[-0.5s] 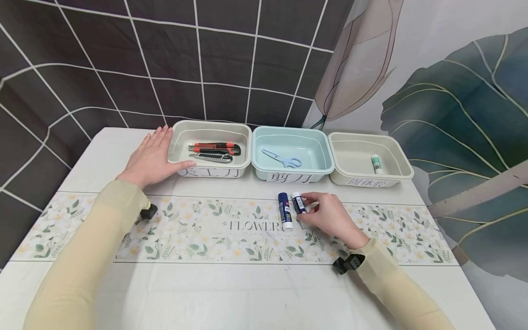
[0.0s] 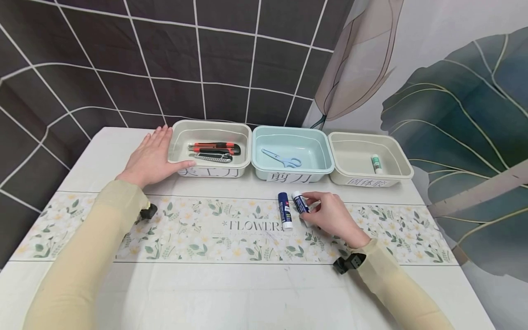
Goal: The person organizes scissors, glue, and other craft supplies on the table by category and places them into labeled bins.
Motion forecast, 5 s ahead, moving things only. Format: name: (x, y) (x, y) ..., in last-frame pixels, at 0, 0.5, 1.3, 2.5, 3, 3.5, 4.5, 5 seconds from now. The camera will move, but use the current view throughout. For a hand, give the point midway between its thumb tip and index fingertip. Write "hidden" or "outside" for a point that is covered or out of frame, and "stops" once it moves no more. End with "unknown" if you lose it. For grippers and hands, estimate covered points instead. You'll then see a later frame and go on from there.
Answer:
blue glue stick with white ends: (302, 205) (305, 200) (325, 179) (373, 149) (375, 152) (361, 164) stops
right hand: (305, 205) (309, 200) (331, 180) (379, 147) (381, 151) (382, 150) (383, 135) (376, 132)

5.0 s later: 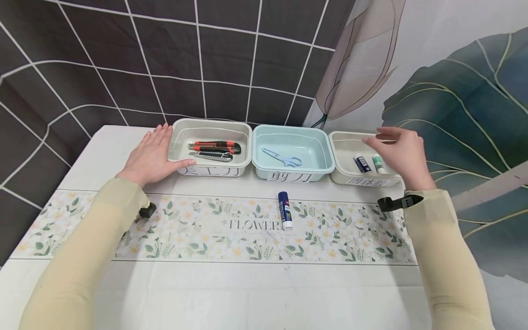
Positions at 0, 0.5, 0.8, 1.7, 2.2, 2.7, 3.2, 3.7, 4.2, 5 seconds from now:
blue glue stick with blue cap: (285, 210) (285, 210) (285, 210) (285, 210) (285, 210) (285, 210) (284, 208) (282, 207) (282, 207) (291, 199)
right hand: (377, 132) (361, 140) (351, 148) (320, 178) (303, 195) (292, 206) (287, 210) (284, 208) (285, 207) (294, 200)

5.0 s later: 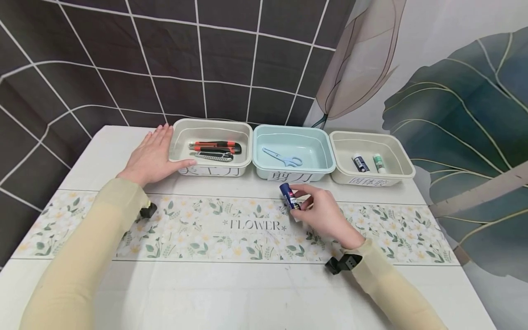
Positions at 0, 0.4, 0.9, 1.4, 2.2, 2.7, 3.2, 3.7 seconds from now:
blue glue stick with blue cap: (291, 199) (304, 188) (323, 178) (342, 163) (358, 147) (356, 149) (343, 165) (343, 165)
right hand: (294, 200) (310, 190) (330, 180) (349, 163) (363, 145) (361, 147) (360, 146) (362, 138)

